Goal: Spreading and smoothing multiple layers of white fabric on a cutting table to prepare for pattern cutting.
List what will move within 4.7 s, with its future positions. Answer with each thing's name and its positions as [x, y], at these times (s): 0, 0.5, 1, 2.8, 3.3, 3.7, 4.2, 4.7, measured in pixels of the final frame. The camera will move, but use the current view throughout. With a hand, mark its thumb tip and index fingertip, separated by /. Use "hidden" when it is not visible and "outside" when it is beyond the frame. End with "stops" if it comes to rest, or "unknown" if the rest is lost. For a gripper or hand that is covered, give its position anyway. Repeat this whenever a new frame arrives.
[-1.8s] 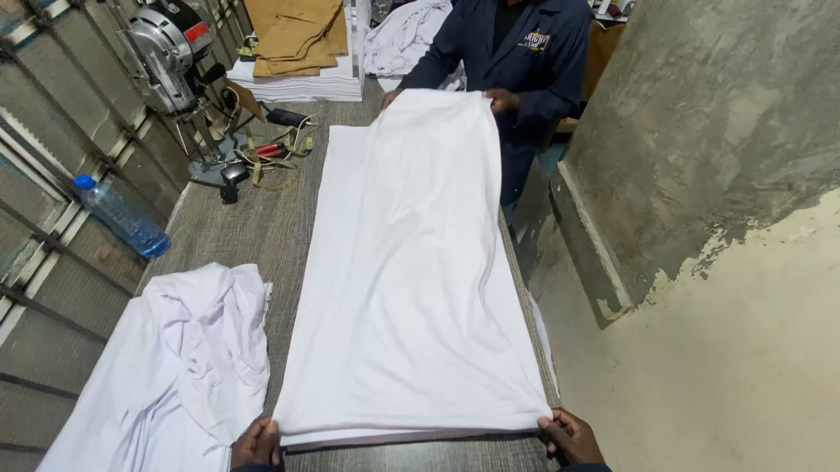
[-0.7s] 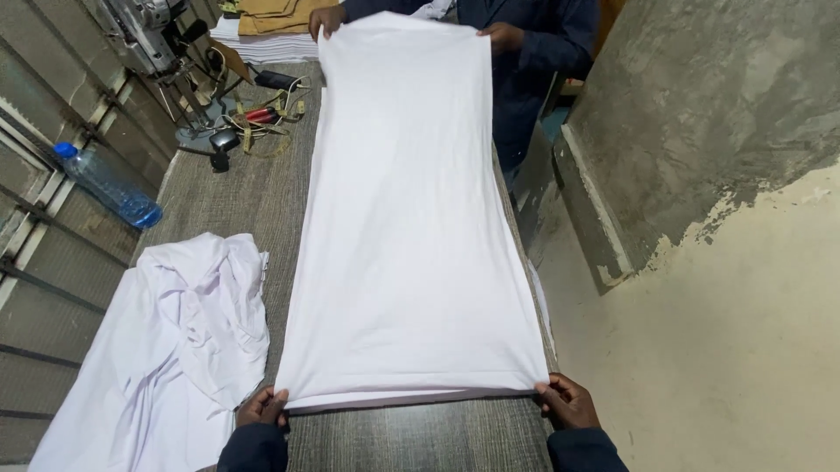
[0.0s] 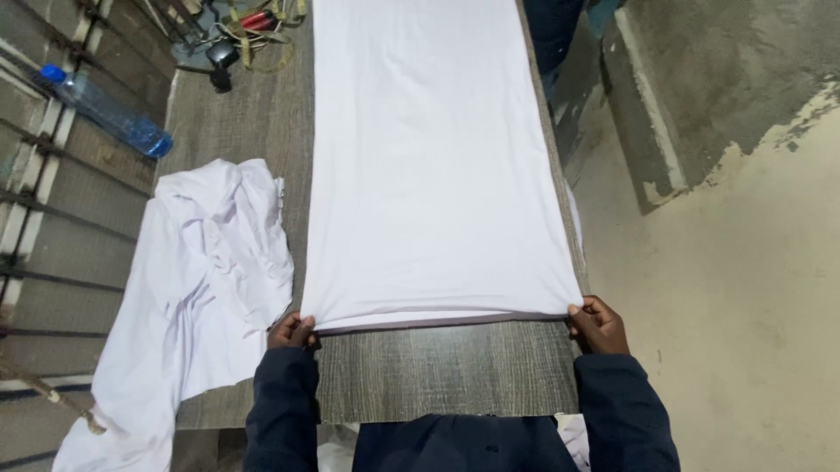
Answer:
left hand: [312, 318]/[312, 322] [316, 320]/[315, 326] [315, 312]/[312, 317] [320, 302]/[317, 302] [323, 319]/[321, 323] [323, 325]/[321, 322] [321, 327]/[321, 328] [314, 319]/[309, 316]

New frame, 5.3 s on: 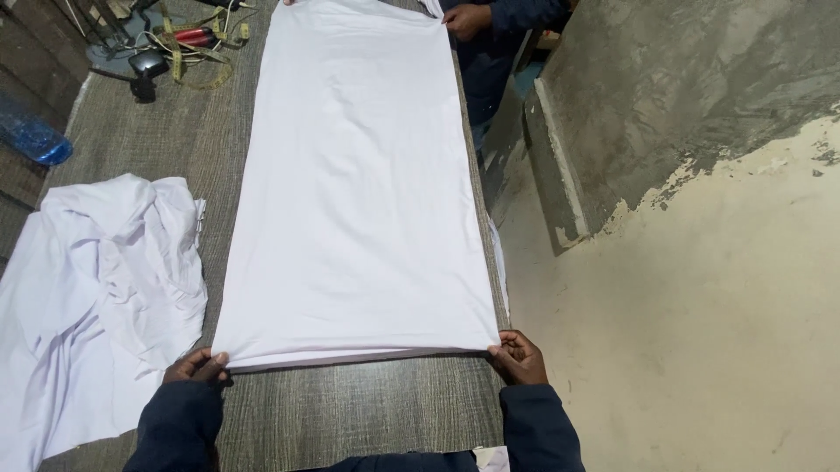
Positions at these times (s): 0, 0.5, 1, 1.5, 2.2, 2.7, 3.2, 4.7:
long white fabric sheet: [358, 168] [369, 171] [377, 175] [360, 175] [362, 176] [357, 187] stops
left hand: [229, 353]/[226, 356] [240, 330]/[225, 349] [233, 329]/[232, 336] [229, 341]/[227, 348] [229, 346]/[223, 345] [229, 347]/[224, 349] stops
right hand: [492, 349]/[497, 341] [490, 335]/[501, 345] stops

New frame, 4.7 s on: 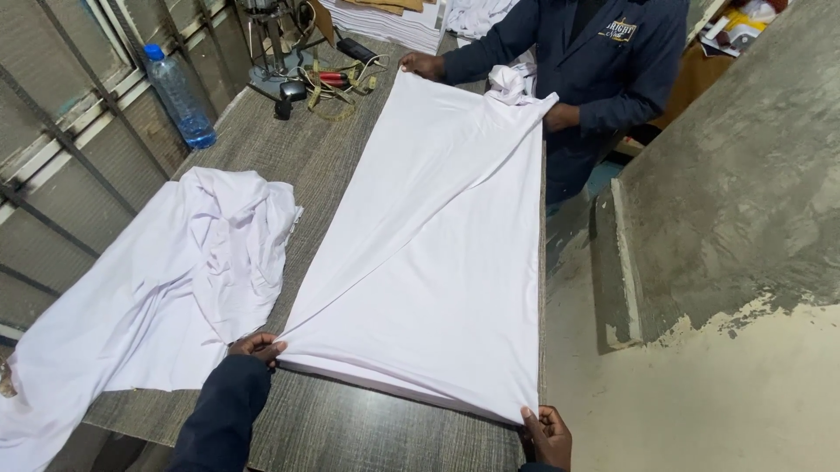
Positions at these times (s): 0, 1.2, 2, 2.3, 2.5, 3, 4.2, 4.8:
left hand: [284, 345]/[280, 345] [299, 331]/[296, 333] [356, 347]/[343, 353] [384, 376]/[373, 379] [355, 358]/[349, 355] [347, 376]/[347, 371] [318, 366]/[305, 377] [288, 365]/[285, 368]
right hand: [525, 407]/[527, 418] [529, 413]/[533, 424] [530, 411]/[534, 424] [527, 409]/[528, 423] [527, 407]/[532, 419] [526, 408]/[533, 420] [320, 321]/[340, 337] [318, 333]/[325, 341]

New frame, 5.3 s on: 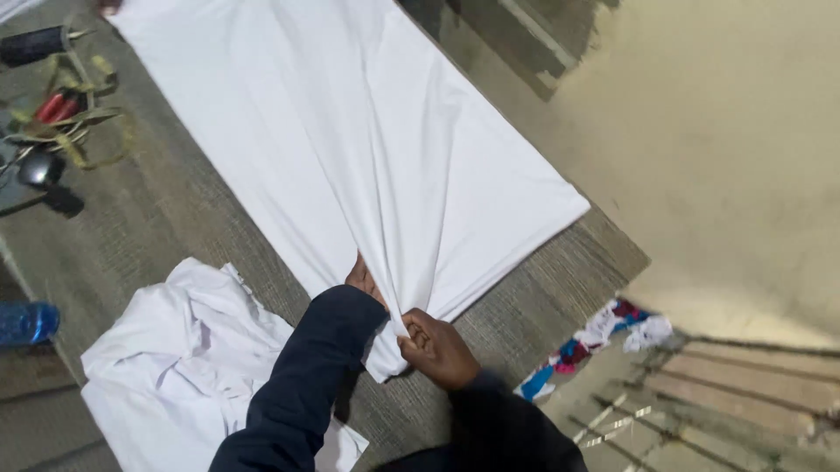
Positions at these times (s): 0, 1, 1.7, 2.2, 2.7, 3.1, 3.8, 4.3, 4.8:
long white fabric sheet: [374, 138] [367, 135] [339, 150] [353, 141] [355, 138] [349, 120] [347, 130] [350, 122] [347, 132]
left hand: [371, 255]/[399, 254] [384, 369]/[373, 365] [373, 380]/[381, 381] [394, 379]/[392, 372] [397, 378]/[401, 378] [404, 369]/[407, 370] [396, 370]/[396, 373] stops
right hand: [398, 335]/[400, 330] [580, 202]/[581, 193] [604, 168]/[605, 171] [580, 203]/[576, 182] [585, 180]/[587, 180] [585, 169]/[591, 169] [578, 179]/[580, 180] [580, 181]/[580, 181] [582, 185]/[584, 187]

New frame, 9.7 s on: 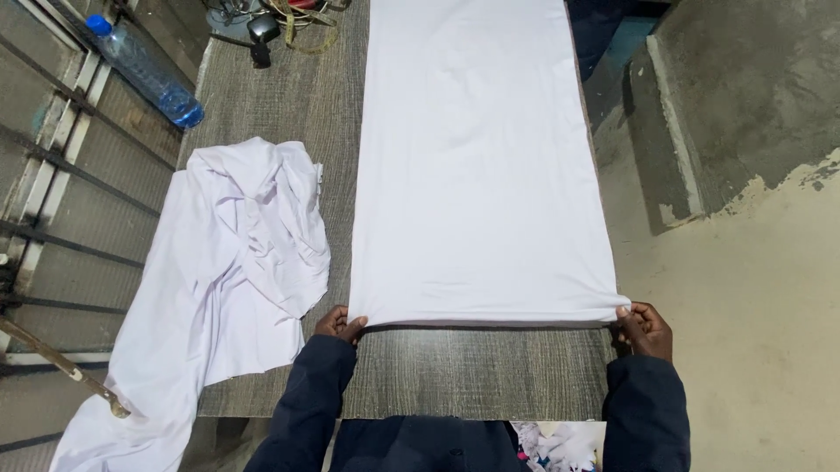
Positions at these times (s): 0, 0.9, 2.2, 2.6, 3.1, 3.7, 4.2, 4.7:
long white fabric sheet: [478, 138] [480, 137] [458, 169] [481, 158] [491, 163] [482, 157] stops
left hand: [365, 318]/[357, 318] [360, 320]/[354, 317] [411, 298]/[406, 300] [483, 318]/[484, 319] [461, 326]/[470, 322] [463, 327]/[465, 322] [447, 324]/[453, 314] [424, 327]/[425, 324]
right hand: [618, 307]/[622, 307] [621, 308]/[618, 310] [630, 332]/[646, 326] [514, 340]/[516, 333] [492, 338]/[491, 329] [459, 337]/[465, 317] [500, 327]/[497, 318] [579, 276]/[574, 239]

